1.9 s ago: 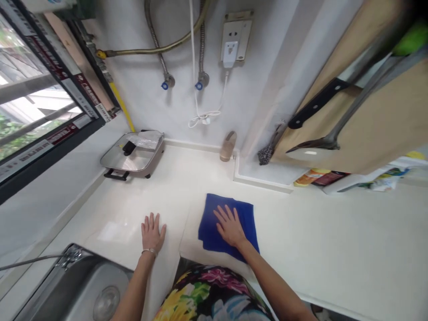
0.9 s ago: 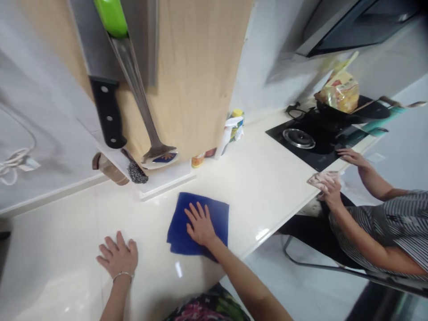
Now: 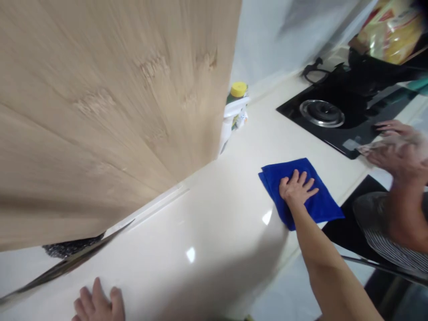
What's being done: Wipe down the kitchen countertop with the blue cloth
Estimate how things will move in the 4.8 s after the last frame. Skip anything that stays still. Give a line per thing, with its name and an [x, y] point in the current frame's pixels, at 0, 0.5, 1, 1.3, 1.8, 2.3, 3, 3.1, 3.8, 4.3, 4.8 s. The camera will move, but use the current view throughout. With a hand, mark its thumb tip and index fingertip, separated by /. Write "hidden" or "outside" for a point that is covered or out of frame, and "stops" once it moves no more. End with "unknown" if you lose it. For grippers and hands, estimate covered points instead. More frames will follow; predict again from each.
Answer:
blue cloth: [300, 193] [261, 182] [217, 238] [217, 281] [278, 241] [261, 219] [162, 279] [155, 299] [153, 310] [101, 284] [65, 263]
left hand: [112, 288]/[96, 282] [109, 292]/[93, 285] [108, 300]/[92, 291] [110, 299]/[94, 289] [107, 300]/[98, 285] outside outside outside outside outside outside
right hand: [287, 179]/[297, 172] [244, 172]/[250, 162] [196, 234]/[198, 215] [200, 282]/[197, 258] [274, 242]/[276, 224] [243, 207]/[250, 193] [142, 286]/[139, 262] [135, 311]/[128, 286] [144, 318]/[132, 298] [90, 294]/[81, 274] [44, 276]/[47, 252]

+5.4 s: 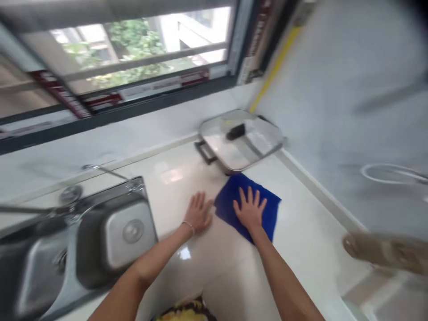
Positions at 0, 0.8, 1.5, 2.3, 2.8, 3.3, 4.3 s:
blue cloth: [247, 208] [243, 249] [242, 244] [241, 242] [240, 242] [241, 249] [204, 241]
round metal sink stopper: [133, 231] [133, 231] [134, 233] [115, 216] [104, 180] stops
left hand: [210, 216]/[212, 201] [133, 241]/[130, 238] [137, 231]/[133, 230] [119, 218]/[118, 215] [106, 182]/[103, 178] [127, 231]/[135, 225] [216, 251]/[216, 227]
right hand: [234, 201]/[240, 188] [231, 240]/[237, 225] [233, 239]/[238, 225] [232, 239]/[237, 225] [232, 238]/[236, 224] [230, 242]/[236, 227] outside/[272, 311]

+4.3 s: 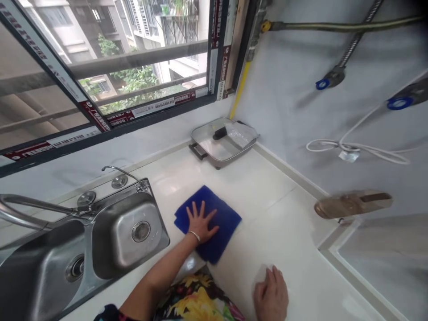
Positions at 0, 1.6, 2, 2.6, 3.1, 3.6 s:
blue cloth: [207, 222] [162, 174] [172, 192] [195, 244] [235, 263] [272, 235]
left hand: [218, 228]/[216, 210] [170, 172]/[162, 166] [180, 193]/[171, 184] [206, 259]/[202, 237] [244, 280]/[251, 259] [289, 248]/[289, 230]
right hand: [261, 282]/[268, 269] [262, 284]/[270, 269] [266, 285]/[270, 270] outside outside outside

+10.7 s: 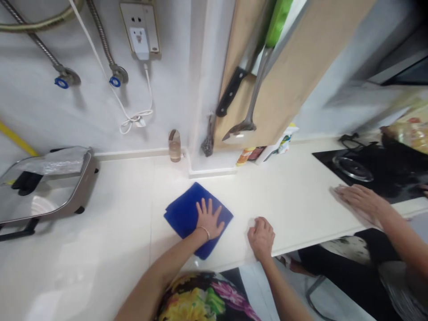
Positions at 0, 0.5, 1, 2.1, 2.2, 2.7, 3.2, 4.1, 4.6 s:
blue cloth: [199, 219] [221, 223] [233, 230] [246, 200] [245, 196] [244, 202] [244, 230] [271, 229] [259, 195]
left hand: [224, 225]/[220, 207] [215, 224]/[216, 209] [179, 211]/[178, 199] [156, 207]/[149, 198] stops
right hand: [255, 228]/[255, 221] [243, 217]/[241, 205] [235, 226]/[231, 213] [239, 188]/[243, 180] [238, 185]/[242, 177] [239, 194]/[241, 184] [237, 218]/[240, 206] [266, 216]/[270, 204] [251, 185]/[252, 175]

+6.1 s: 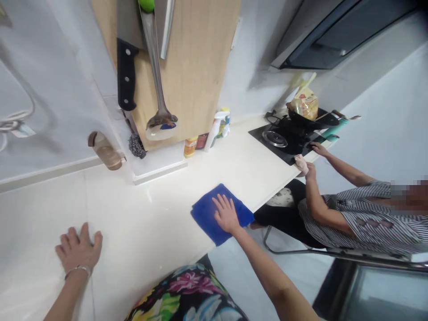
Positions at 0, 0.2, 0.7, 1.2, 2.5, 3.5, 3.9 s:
blue cloth: [221, 214] [236, 210] [242, 208] [206, 225] [200, 202] [160, 230] [129, 234]
left hand: [97, 233]/[84, 226] [97, 235]/[85, 227] [99, 235]/[86, 227] [100, 236]/[87, 227] [97, 240]/[85, 230] [157, 229]/[154, 215] [122, 233]/[122, 219]
right hand: [216, 212]/[212, 198] [237, 209]/[235, 197] [240, 209]/[243, 198] [198, 218]/[202, 205] [196, 196]/[199, 184] [186, 234]/[184, 221] [210, 222]/[211, 213]

